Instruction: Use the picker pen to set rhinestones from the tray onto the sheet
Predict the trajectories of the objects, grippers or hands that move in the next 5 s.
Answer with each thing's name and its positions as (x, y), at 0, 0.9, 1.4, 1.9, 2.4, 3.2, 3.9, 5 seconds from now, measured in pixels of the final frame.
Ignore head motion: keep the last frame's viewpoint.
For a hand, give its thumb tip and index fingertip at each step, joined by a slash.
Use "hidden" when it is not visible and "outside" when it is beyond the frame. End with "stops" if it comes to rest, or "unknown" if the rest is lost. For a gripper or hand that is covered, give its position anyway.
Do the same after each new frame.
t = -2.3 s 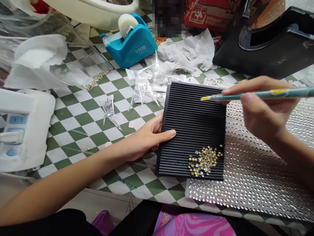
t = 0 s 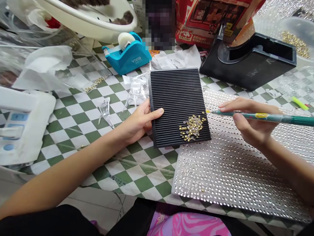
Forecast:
green picker pen with yellow tip: (261, 116) (254, 114) (248, 115) (245, 116) (252, 117) (243, 118) (248, 108) (267, 95)
right hand: (230, 116)/(221, 113) (226, 114)/(217, 113) (222, 116)/(214, 114) (221, 116)/(211, 116) (226, 118)/(214, 120) (217, 120)/(209, 118) (225, 109)/(216, 106) (241, 91)/(232, 90)

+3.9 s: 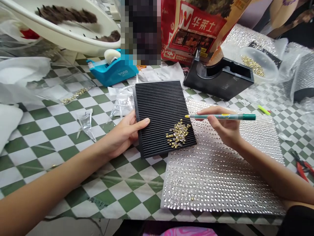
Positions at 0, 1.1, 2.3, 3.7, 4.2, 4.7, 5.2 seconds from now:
black grooved rhinestone tray: (164, 118) (162, 116) (156, 111) (156, 111) (155, 109) (153, 107) (153, 107)
green picker pen with yellow tip: (222, 117) (231, 106) (225, 118) (218, 122) (217, 124) (219, 123) (199, 116)
left hand: (155, 119)/(153, 110) (154, 121)/(153, 109) (149, 117)/(148, 104) (146, 113)/(147, 102) stops
right hand: (204, 118)/(197, 115) (215, 102)/(209, 102) (208, 117)/(201, 119) (204, 120)/(198, 125) (203, 121)/(195, 124) (204, 121)/(196, 124) (193, 119)/(190, 121)

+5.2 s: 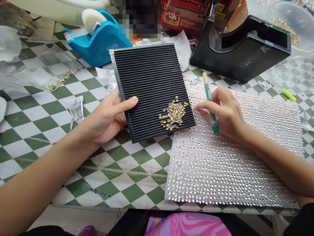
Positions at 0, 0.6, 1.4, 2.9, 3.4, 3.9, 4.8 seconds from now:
black grooved rhinestone tray: (153, 92) (155, 94) (169, 111) (176, 125) (177, 124) (173, 123) (172, 122)
green picker pen with yellow tip: (210, 103) (214, 102) (211, 88) (249, 159) stops
left hand: (144, 100)/(144, 85) (145, 97)/(145, 83) (156, 115)/(157, 99) (169, 133)/(165, 114) (171, 132)/(169, 117) (169, 136)/(167, 117) (168, 137)/(164, 112)
right hand: (202, 106)/(197, 109) (199, 102)/(200, 106) (196, 92)/(195, 94) unknown

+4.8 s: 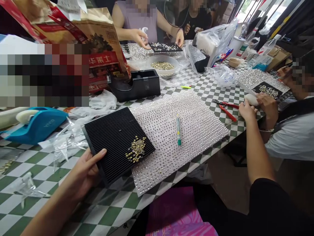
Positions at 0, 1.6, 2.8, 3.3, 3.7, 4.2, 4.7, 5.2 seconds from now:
black grooved rhinestone tray: (118, 144) (119, 144) (119, 137) (132, 127) (146, 123) (140, 124) (144, 125) (153, 129)
green picker pen with yellow tip: (179, 131) (179, 131) (179, 131) (179, 131) (179, 131) (179, 131) (208, 82) (204, 92)
white oval sponge block: (252, 100) hidden (214, 87) (213, 91) stops
left hand: (117, 154)/(109, 141) (115, 151)/(109, 142) (111, 145)/(108, 136) (123, 133)/(120, 125) (139, 126)/(136, 120) (133, 130)/(130, 125) (138, 131)/(133, 125) (146, 132)/(142, 126)
right hand: (240, 100)/(243, 99) (234, 93)/(241, 91) (209, 84)/(210, 83) unknown

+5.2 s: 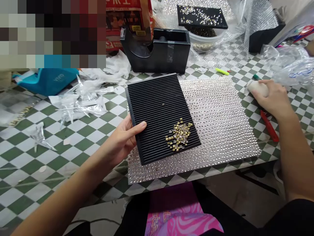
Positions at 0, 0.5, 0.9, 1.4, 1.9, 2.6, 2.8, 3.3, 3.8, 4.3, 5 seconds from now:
black grooved rhinestone tray: (162, 119) (164, 122) (163, 124) (165, 128) (164, 126) (161, 125) (163, 127) (159, 122) (154, 118) (159, 122) (156, 119)
white oval sponge block: (258, 89) (204, 123) (193, 139) (175, 130) (176, 128) (175, 138) (160, 117) (181, 144) (166, 134) (148, 104) (182, 144)
left hand: (152, 122)/(150, 110) (153, 126)/(152, 113) (154, 128)/(154, 115) (156, 135)/(156, 115) (153, 130)/(154, 117) (152, 131)/(154, 114) (152, 130)/(154, 114) (149, 127)/(151, 111) (147, 129)/(146, 109) (147, 125)/(150, 111) (147, 125)/(149, 112)
right hand: (250, 93)/(260, 82) (213, 130)/(206, 105) (199, 146)/(182, 133) (184, 137)/(163, 126) (197, 133)/(173, 117) (185, 142)/(166, 135) (174, 121)/(154, 112) (189, 150)/(169, 142) (177, 140)/(156, 132) (160, 112)/(143, 98) (190, 151)/(169, 147)

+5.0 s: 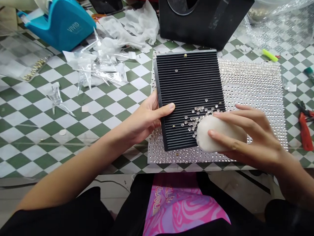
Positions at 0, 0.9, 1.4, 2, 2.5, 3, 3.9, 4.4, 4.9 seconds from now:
black grooved rhinestone tray: (191, 100) (195, 106) (195, 105) (192, 106) (197, 108) (194, 111) (197, 111) (195, 107) (195, 104)
green picker pen with yellow tip: (310, 73) (310, 73) (310, 73) (310, 73) (310, 73) (310, 73) outside (286, 92) (271, 107)
white oval sponge block: (220, 134) (201, 85) (229, 143) (212, 112) (201, 84) hidden hidden hidden hidden
left hand: (184, 104)/(180, 90) (184, 108)/(183, 94) (187, 109)/(185, 92) (187, 109)/(184, 92) (185, 109)/(184, 93) (186, 109)/(182, 94) (190, 113)/(183, 96) (186, 108)/(182, 93) (184, 107)/(182, 91)
right hand: (218, 142)/(210, 134) (203, 95)/(186, 78) (231, 148)/(217, 144) (214, 119)/(197, 109) (202, 98)/(182, 81) unknown

